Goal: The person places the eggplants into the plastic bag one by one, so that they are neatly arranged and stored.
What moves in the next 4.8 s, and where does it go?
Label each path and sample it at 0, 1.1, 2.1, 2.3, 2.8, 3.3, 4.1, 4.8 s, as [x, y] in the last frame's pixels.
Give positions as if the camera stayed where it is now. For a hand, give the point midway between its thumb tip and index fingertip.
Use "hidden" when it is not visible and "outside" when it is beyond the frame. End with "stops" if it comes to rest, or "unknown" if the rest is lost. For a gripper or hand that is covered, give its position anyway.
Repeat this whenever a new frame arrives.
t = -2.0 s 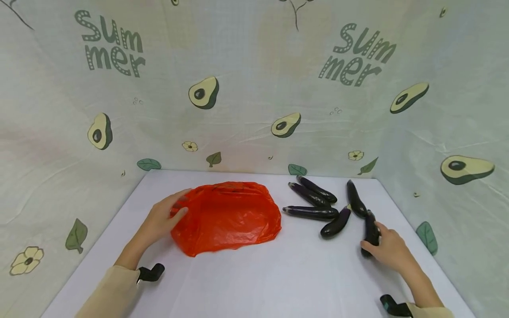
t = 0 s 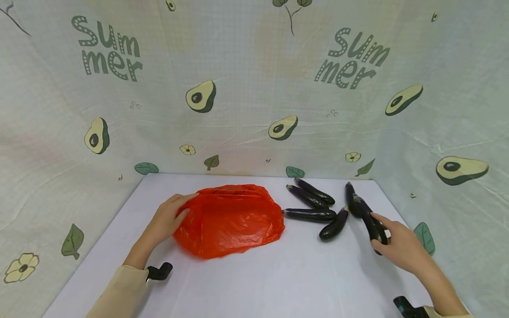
dark purple eggplant: [371, 222] [317, 215] [268, 217] [265, 215] [261, 212] [262, 210] stops
right hand: [379, 231] [322, 225] [270, 226] [267, 224] [262, 219] [264, 217] [264, 216] [267, 213]

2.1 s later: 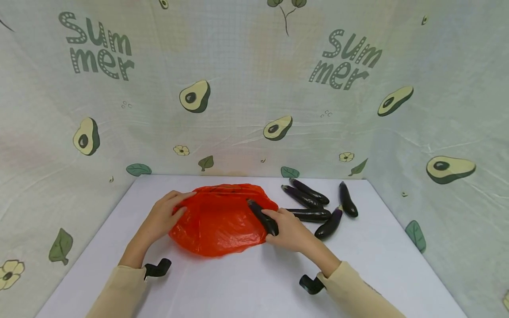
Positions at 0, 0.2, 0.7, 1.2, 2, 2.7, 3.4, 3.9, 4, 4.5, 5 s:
right hand: [266, 227] [262, 225] [257, 220] [259, 218] [260, 217] [262, 214] [266, 215] [299, 210] [312, 211] [328, 218] [331, 223]

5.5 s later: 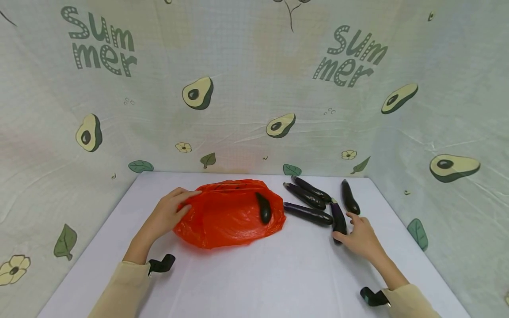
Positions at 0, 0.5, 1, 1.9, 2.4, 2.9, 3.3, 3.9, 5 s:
dark purple eggplant: [339, 221] [344, 220] [346, 221] [324, 207] [297, 209] [278, 213] [267, 213] [259, 210] [257, 208]
right hand: [345, 226] [352, 227] [355, 227] [333, 217] [307, 220] [286, 224] [274, 223] [262, 219] [260, 219]

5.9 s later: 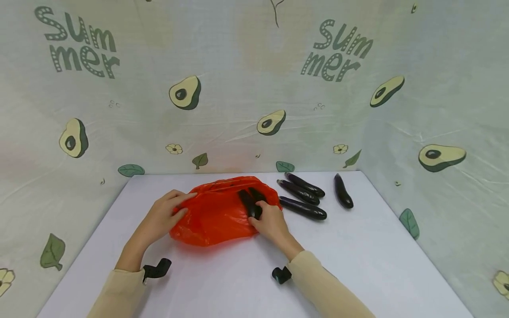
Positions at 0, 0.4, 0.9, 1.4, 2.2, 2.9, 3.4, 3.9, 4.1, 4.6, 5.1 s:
dark purple eggplant: [303, 208] [303, 208] [303, 208] [303, 208] [303, 207] [303, 206] [306, 205] [304, 199] [300, 200] [283, 204] [268, 205]
right hand: [253, 213] [253, 210] [280, 207] [315, 206] [316, 212] [316, 214] [319, 215] [320, 210] [314, 212] [297, 215] [281, 217]

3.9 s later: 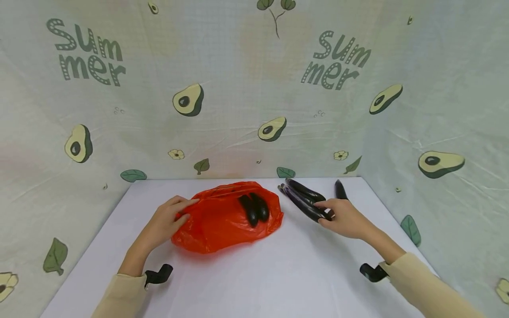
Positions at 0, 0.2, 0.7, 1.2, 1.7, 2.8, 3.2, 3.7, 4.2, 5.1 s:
dark purple eggplant: [305, 205] [300, 206] [284, 210] [267, 210] [259, 211] [240, 214] stops
right hand: [320, 216] [314, 218] [297, 221] [282, 223] [270, 222] [244, 222] [246, 224] [246, 222] [246, 218] [328, 197]

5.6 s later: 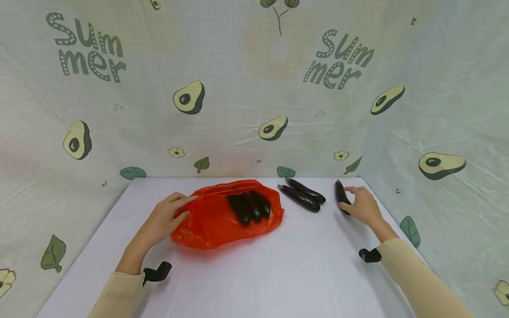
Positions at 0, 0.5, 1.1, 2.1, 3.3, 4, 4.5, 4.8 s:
dark purple eggplant: [342, 197] [342, 197] [344, 198] [343, 198] [312, 192] [294, 200] [274, 209] [263, 214]
right hand: [347, 198] [348, 201] [350, 203] [352, 204] [321, 200] [305, 209] [284, 216] [273, 220]

